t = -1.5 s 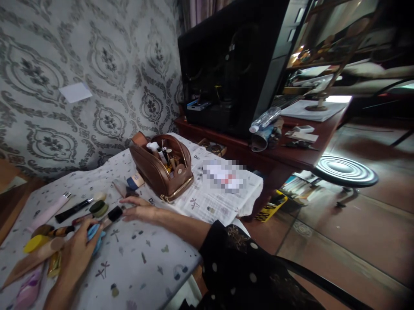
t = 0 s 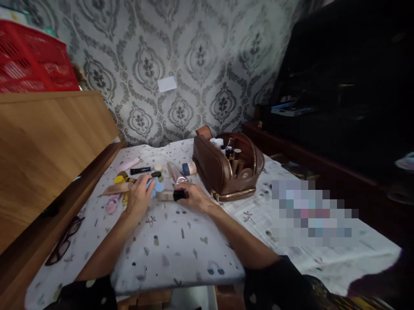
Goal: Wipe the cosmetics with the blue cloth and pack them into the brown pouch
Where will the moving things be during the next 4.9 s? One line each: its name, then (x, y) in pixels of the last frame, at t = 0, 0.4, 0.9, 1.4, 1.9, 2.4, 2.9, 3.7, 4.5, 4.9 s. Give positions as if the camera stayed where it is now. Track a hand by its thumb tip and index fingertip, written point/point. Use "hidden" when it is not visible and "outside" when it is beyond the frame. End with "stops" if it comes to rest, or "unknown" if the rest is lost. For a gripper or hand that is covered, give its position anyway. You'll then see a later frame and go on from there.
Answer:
blue cloth: (155, 185) (181, 201) (170, 199) (160, 194) (160, 196) (177, 200) (180, 200) (162, 195) (173, 204) (181, 207)
beige foundation bottle with black cap: (173, 195) (175, 196) (177, 197) (173, 197) (172, 199) (181, 199) (185, 197) hidden (178, 200) (178, 200)
left hand: (154, 180)/(154, 180) (180, 197)/(182, 193) (166, 193)/(168, 193) (160, 189)/(161, 193) (157, 192)/(162, 189) (173, 197)/(178, 195) (179, 196)/(181, 197) (160, 188)/(160, 192) (172, 196)/(172, 199) (181, 202)/(185, 199)
right hand: (179, 200)/(175, 193) (178, 202)/(175, 183) (178, 203)/(175, 197) (176, 201)/(175, 198) (177, 205)/(175, 198) (177, 205)/(177, 200) (178, 203)/(180, 200) unknown

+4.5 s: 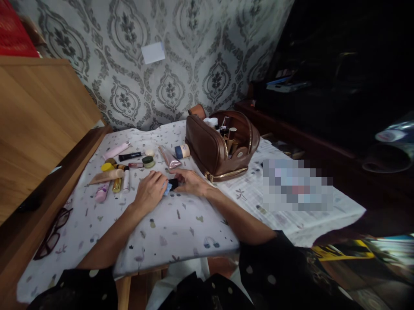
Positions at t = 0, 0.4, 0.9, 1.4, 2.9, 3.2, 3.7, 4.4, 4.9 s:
blue cloth: (168, 188) (176, 190) (166, 187) (150, 193) (161, 175) (173, 180) (155, 188) (156, 182) (166, 181)
beige foundation bottle with black cap: (173, 183) (172, 184) (171, 184) (164, 184) (170, 179) (179, 177) (168, 183) (167, 182) (172, 180)
left hand: (166, 180)/(166, 183) (176, 185)/(180, 182) (165, 183)/(167, 183) (150, 185)/(154, 184) (166, 177)/(165, 169) (176, 181)/(174, 179) (157, 190)/(156, 185) (162, 183)/(160, 181) (169, 183)/(167, 181)
right hand: (174, 191)/(168, 173) (178, 188)/(168, 175) (174, 190)/(171, 182) (172, 190)/(171, 181) (173, 183)/(170, 169) (172, 185)/(169, 169) (171, 186)/(171, 177) (172, 186)/(169, 170) (170, 188)/(167, 170)

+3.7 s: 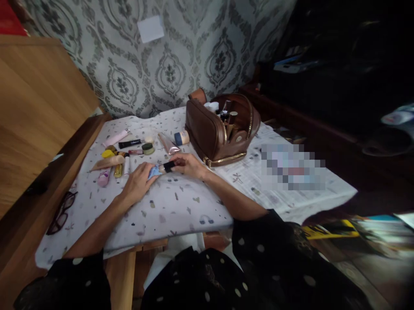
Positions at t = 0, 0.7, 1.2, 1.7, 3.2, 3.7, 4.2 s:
blue cloth: (154, 172) (154, 166) (164, 166) (149, 175) (153, 181) (160, 157) (156, 169)
left hand: (155, 174)/(154, 170) (160, 167)/(158, 165) (167, 167)/(165, 166) (152, 179)/(152, 173) (154, 182)/(150, 181) (164, 155)/(167, 154) (158, 154)/(164, 165)
right hand: (169, 170)/(169, 162) (170, 170)/(167, 155) (168, 172)/(165, 156) (166, 173)/(167, 166) (166, 164)/(166, 156) (167, 169)/(168, 151) (171, 163)/(169, 145)

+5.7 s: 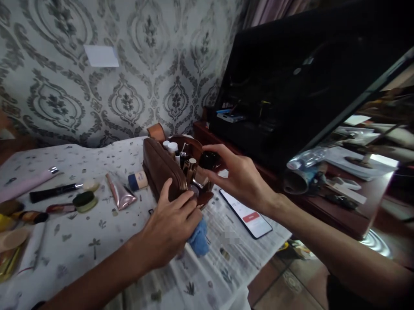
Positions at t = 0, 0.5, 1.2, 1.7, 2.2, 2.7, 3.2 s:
beige foundation bottle with black cap: (204, 169) (198, 176) (193, 173) (201, 175) (201, 175) (201, 175) (199, 178)
right hand: (202, 169)/(201, 150) (202, 176)/(196, 169) (198, 177)/(190, 166) (202, 178)/(197, 164) (200, 178)/(199, 165) (204, 177)/(204, 172) (209, 179)/(205, 182)

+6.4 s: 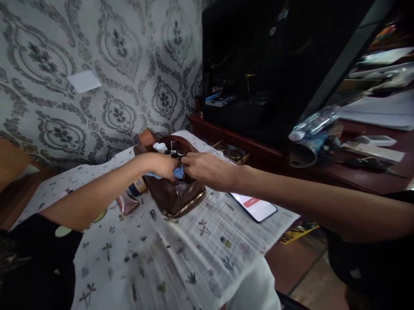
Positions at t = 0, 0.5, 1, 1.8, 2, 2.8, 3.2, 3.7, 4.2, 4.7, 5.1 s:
blue cloth: (178, 173) (163, 175) (150, 177) (134, 204) (145, 215) (177, 196) (178, 195) (179, 195) (180, 194) (180, 198) (179, 199)
brown leather pouch: (175, 179) (172, 178) (171, 179) (169, 174) (168, 173) (168, 171) (168, 171) (168, 171) (167, 170) (168, 172) (170, 169)
left hand: (174, 178)/(170, 176) (177, 190)/(176, 189) (181, 189)/(180, 186) (171, 196)/(177, 192) (178, 204)/(187, 193) (181, 205)/(190, 193) (180, 206)/(190, 193) (181, 205)/(190, 193) (180, 207)/(190, 193) (186, 209)/(194, 199) (184, 213)/(194, 202)
right hand: (190, 173)/(189, 176) (194, 171)/(193, 173) (195, 174)/(194, 175) (188, 166)/(192, 172) (177, 160)/(177, 162) (178, 157)/(175, 156) (177, 161)/(179, 160) (174, 168)/(171, 165) (186, 166)/(180, 168) (181, 171)/(176, 171) (183, 179)/(187, 188)

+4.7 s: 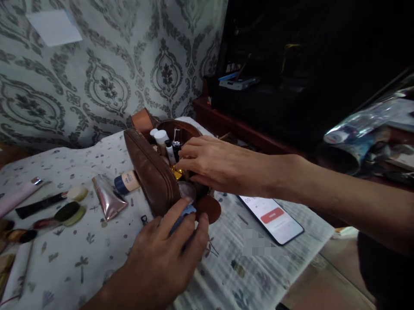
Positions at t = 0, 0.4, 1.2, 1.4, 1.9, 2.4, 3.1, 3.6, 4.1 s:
blue cloth: (184, 215) (184, 216) (188, 222) (174, 272) (130, 257) (131, 250) (116, 235) outside outside
left hand: (194, 237)/(205, 217) (192, 242)/(206, 223) (185, 242)/(198, 230) (167, 262)/(184, 245) (126, 256)/(139, 241) (132, 252)/(137, 241) (116, 243)/(120, 231) outside outside
right hand: (188, 172)/(179, 172) (193, 189)/(196, 200) (219, 216)/(211, 223) (207, 228)/(201, 229) (194, 219)/(190, 218) (140, 265)/(140, 270) (89, 245)/(113, 245) (98, 240)/(113, 242) (107, 239)/(116, 245)

